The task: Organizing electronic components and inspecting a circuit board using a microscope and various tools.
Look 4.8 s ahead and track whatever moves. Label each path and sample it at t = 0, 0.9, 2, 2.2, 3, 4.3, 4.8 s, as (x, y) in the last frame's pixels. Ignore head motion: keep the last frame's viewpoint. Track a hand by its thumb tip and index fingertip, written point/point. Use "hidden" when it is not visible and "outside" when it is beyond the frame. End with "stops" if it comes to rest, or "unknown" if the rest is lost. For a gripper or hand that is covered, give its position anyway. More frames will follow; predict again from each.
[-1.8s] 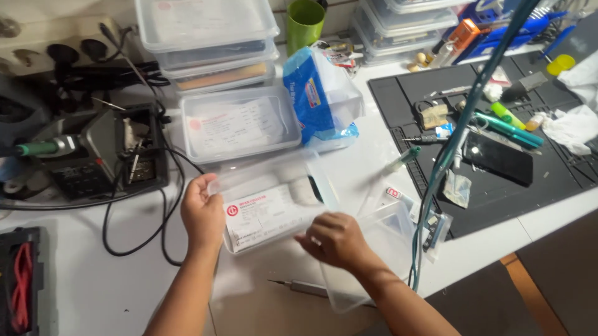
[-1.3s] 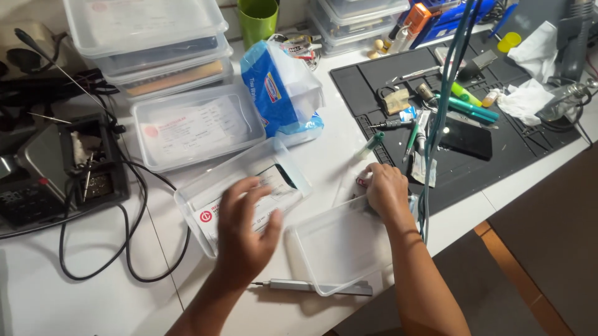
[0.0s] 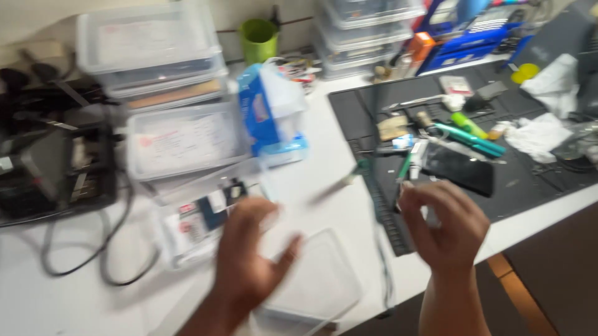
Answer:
clear plastic container base: (210, 215) (210, 215) (210, 215) (210, 215) (210, 215) (223, 227) (228, 223)
clear plastic lid: (308, 285) (308, 285) (308, 285) (291, 315) (289, 301) (216, 221) (222, 217)
black smartphone: (460, 169) (449, 164) (217, 227) (221, 222) (206, 226) stops
left hand: (297, 237)/(275, 209) (477, 219)/(463, 182) (209, 258)/(186, 208) (224, 260)/(196, 207) (258, 296)/(229, 308) (160, 231)/(153, 228) (167, 223)/(155, 212)
right hand: (405, 195)/(409, 187) (459, 189)/(472, 152) (284, 243)/(291, 209) (306, 262)/(306, 233) (332, 251)/(345, 258) (271, 185)/(278, 183) (276, 186)/(278, 174)

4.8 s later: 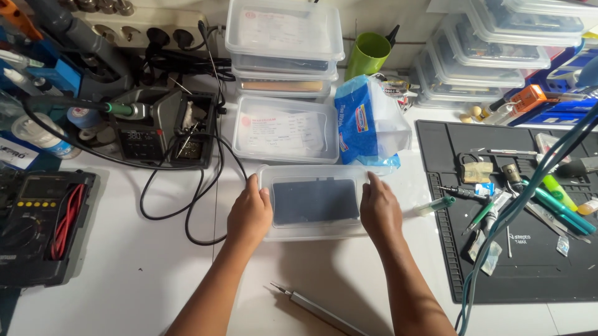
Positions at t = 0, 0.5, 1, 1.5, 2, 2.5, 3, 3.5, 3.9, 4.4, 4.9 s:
clear plastic container base: (314, 205) (313, 208) (305, 196) (285, 110) (281, 122) outside outside outside outside hidden hidden
clear plastic lid: (314, 198) (313, 200) (304, 191) (284, 103) (280, 114) outside outside outside outside hidden hidden
black smartphone: (315, 201) (315, 201) (306, 193) (284, 105) (278, 114) outside outside outside hidden hidden hidden
lidded plastic container with paper slip: (285, 131) (285, 131) (285, 131) (285, 131) (283, 154) (270, 43) (268, 3) outside outside hidden hidden
black precision screwdriver: (460, 191) (460, 191) (460, 191) (460, 191) (460, 191) (460, 191) (460, 191) (460, 191) (460, 191) (460, 191) (472, 173)
left hand: (265, 188)/(255, 175) (262, 170)/(257, 181) (251, 169)/(241, 174) (234, 94)/(228, 85) (225, 127)/(228, 123) outside outside (276, 61)/(239, 24) (454, 290)/(453, 257) (494, 193)/(498, 179) (457, 169)/(456, 170)
right hand: (368, 185)/(370, 175) (365, 183)/(364, 181) (364, 176)/(362, 179) (338, 107)/(336, 106) (339, 126)/(331, 134) outside/(357, 25) outside/(342, 5) (358, 59)/(364, 39) (547, 312)/(513, 282) (595, 290)/(586, 277) (550, 203)/(543, 196)

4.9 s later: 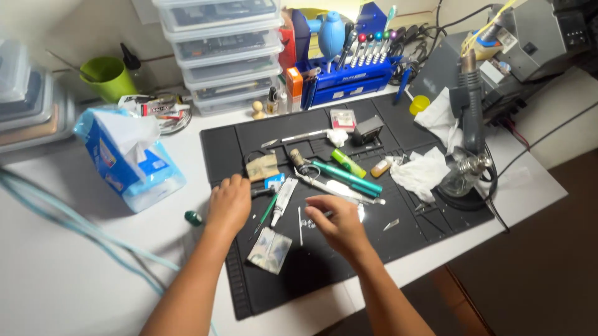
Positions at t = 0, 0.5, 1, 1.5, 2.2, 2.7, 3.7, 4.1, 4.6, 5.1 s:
black precision screwdriver: (254, 191) (346, 157) (365, 49) (344, 55) (341, 48) stops
lime green tube: (349, 163) (349, 163) (349, 163) (349, 163) (349, 155) (301, 113) (340, 198) (314, 204) stops
crumpled white tissue: (418, 174) (418, 174) (418, 174) (418, 174) (418, 174) (418, 174) (412, 172) (262, 114) (245, 116) (211, 103)
left hand: (243, 191)/(244, 191) (327, 177)/(325, 173) (349, 184)/(346, 188) (343, 188)/(341, 192) (346, 186)/(339, 184) (318, 185)/(308, 180) (352, 208)/(334, 189) (296, 190)/(279, 181) (268, 185)/(258, 179) (267, 183)/(260, 183)
right hand: (307, 209)/(307, 201) (355, 142)/(356, 127) (362, 53)/(364, 37) (343, 45)/(340, 25) (360, 157)/(355, 149) (303, 116)/(301, 100) (420, 175)/(425, 173) (267, 113)/(265, 111) (225, 111)/(228, 114) (224, 107)/(219, 100)

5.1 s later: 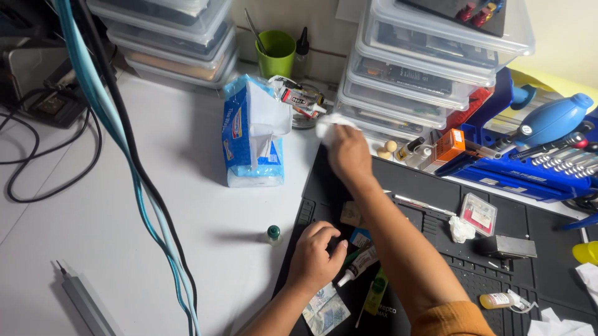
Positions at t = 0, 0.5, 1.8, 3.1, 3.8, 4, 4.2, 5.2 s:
crumpled white tissue: (332, 128) (353, 132) (372, 271) (378, 286) stops
small cylindrical tool with wire loop: hidden hidden (397, 234) (415, 290) outside outside outside outside
small black square fan: (509, 248) (509, 248) (509, 248) (484, 283) (379, 322) outside outside outside
teal metal rotary pen: (462, 301) (462, 301) (462, 301) (462, 301) (444, 269) (428, 293) outside outside
small clear case with red and white label: (478, 214) (478, 214) (478, 214) (478, 214) (478, 214) (478, 214) (478, 214) (484, 247)
left hand: (343, 241)/(337, 237) (342, 240)/(335, 237) (351, 253)/(347, 238) (432, 294)/(425, 279) outside/(367, 311) outside/(390, 319) outside/(427, 334) outside
right hand: (341, 137)/(340, 128) (358, 142)/(358, 139) (387, 247)/(401, 222) (490, 300)/(505, 273) (447, 293)/(452, 272) (438, 322)/(440, 294) outside/(440, 329) (486, 259)/(483, 258)

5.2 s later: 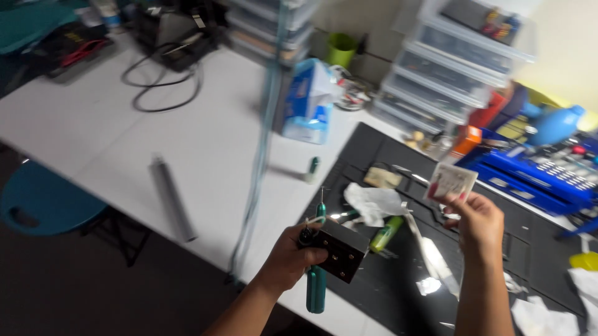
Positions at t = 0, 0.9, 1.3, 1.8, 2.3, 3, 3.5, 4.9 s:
small cylindrical tool with wire loop: (306, 235) outside outside outside outside (18, 60) (21, 59) outside
small black square fan: (338, 252) outside outside outside outside outside outside outside
teal metal rotary pen: (317, 271) outside outside outside outside outside (1, 75) outside
small clear case with red and white label: (450, 185) (20, 164) outside outside outside outside stops
left hand: (323, 254)/(328, 231) outside outside outside outside (20, 63)/(29, 65) (24, 59)/(36, 63) (13, 57)/(27, 57)
right hand: (451, 196)/(450, 198) (50, 179)/(72, 141) (6, 117)/(22, 93) (17, 82)/(34, 80) (40, 41)/(53, 37) (36, 53)/(48, 54) (42, 54)/(59, 51) outside

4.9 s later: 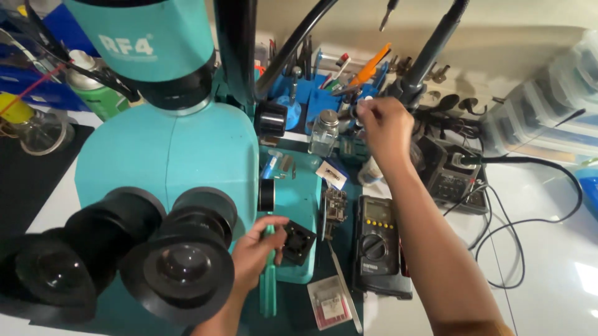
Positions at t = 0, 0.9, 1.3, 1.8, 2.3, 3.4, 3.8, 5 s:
teal metal rotary pen: (268, 273) (272, 240) (275, 244) (345, 298) (458, 311) outside outside (482, 222)
left hand: (281, 235)/(286, 222) (287, 204)/(296, 199) (299, 199)/(309, 192) (383, 253)/(393, 246) (498, 264)/(507, 252) outside outside (447, 230)/(437, 202)
right hand: (361, 110)/(362, 108) (326, 106)/(333, 102) (334, 98)/(353, 92) outside outside outside outside (491, 233)/(482, 213)

